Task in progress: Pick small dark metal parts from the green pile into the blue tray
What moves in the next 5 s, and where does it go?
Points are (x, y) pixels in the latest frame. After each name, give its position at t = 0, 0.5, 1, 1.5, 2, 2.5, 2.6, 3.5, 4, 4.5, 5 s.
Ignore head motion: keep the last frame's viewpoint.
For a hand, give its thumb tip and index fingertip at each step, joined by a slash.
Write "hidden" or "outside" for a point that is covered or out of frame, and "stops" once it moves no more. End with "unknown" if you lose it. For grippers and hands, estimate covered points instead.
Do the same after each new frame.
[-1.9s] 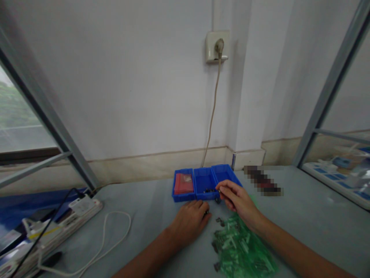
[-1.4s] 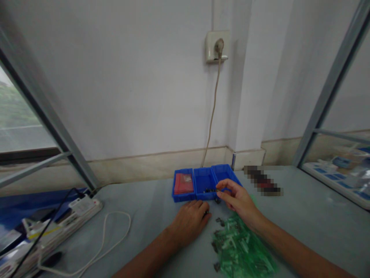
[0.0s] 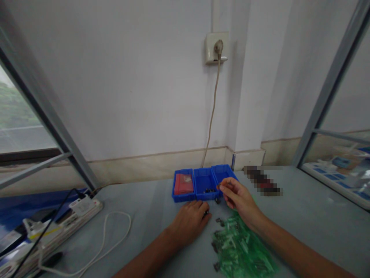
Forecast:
right hand: (220, 186)/(221, 186) (222, 183)/(220, 185) (223, 183)/(221, 183) (216, 194)/(219, 193) (222, 184)/(219, 186) (223, 183)/(221, 184) (222, 184)/(221, 184) (224, 183)/(222, 185) (218, 191)/(218, 185) (220, 186)/(217, 185) (222, 184)/(219, 185)

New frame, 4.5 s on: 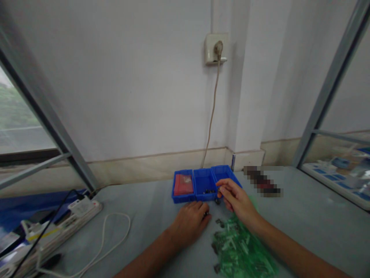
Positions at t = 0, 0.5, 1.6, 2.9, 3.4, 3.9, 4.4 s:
right hand: (220, 187)/(217, 186) (222, 184)/(219, 186) (218, 189)/(220, 189) (218, 198)/(212, 192) (217, 204)/(215, 205) (217, 206)/(217, 206) (220, 206)/(216, 206)

